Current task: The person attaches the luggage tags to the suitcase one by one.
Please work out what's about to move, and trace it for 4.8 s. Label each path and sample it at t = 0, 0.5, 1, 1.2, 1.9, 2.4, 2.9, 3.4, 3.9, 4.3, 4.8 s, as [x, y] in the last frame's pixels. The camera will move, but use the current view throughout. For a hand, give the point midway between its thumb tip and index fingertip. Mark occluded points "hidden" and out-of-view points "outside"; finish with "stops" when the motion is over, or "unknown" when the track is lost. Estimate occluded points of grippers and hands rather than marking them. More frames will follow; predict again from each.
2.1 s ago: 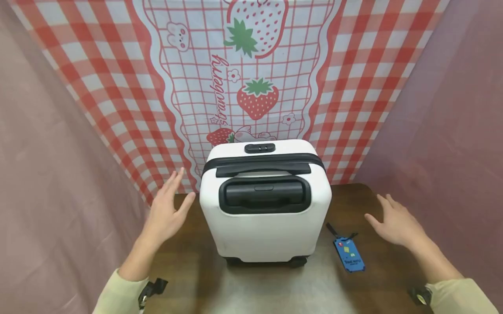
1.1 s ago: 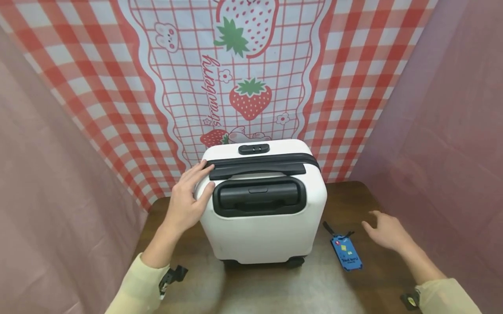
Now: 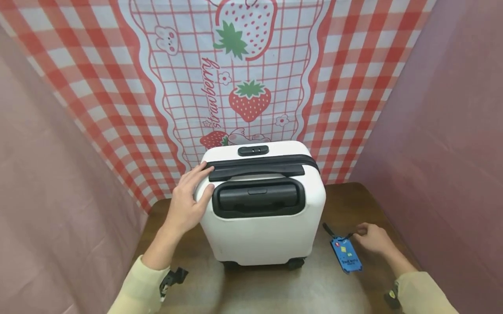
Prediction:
blue luggage tag with black strap: [346, 254] [345, 253] [344, 254] [343, 254] [341, 248] [353, 234] [360, 212] [359, 198] [330, 212] [315, 208] [311, 201]
right hand: [358, 230] [350, 237] [342, 240] [341, 240] [339, 243] [349, 229] [356, 205] [354, 190] [323, 203] [307, 201] [304, 193]

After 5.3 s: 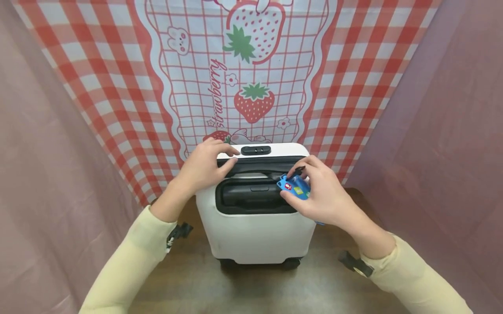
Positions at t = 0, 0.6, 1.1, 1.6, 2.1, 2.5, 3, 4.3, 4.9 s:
blue luggage tag with black strap: [298, 190] [285, 188] [274, 189] [266, 205] [257, 205] [264, 197] stops
left hand: [242, 157] [254, 160] [254, 162] [254, 153] [265, 153] [266, 160] stops
right hand: [291, 187] [279, 186] [269, 185] [272, 181] [267, 183] [266, 163] [267, 157] stops

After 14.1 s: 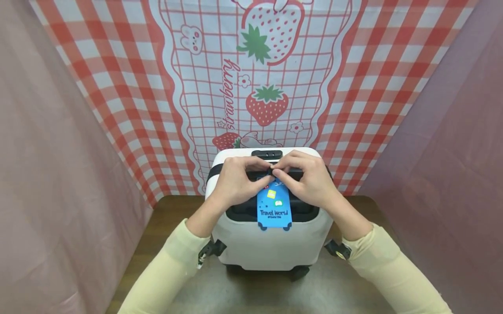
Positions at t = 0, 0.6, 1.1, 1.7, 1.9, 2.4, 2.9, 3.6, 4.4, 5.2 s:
right hand: [279, 172] [278, 172] [279, 175] [279, 175] [280, 176] [282, 179] [282, 178] [288, 180] [288, 181] [284, 171]

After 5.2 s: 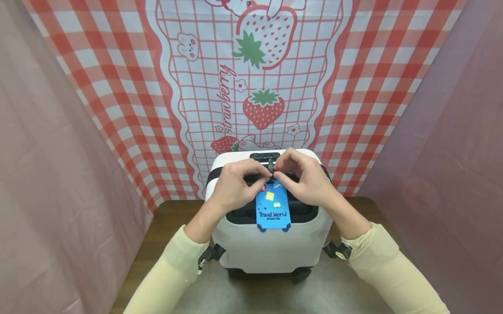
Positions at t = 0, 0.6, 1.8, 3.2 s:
right hand: [280, 172] [276, 162] [278, 162] [287, 152]

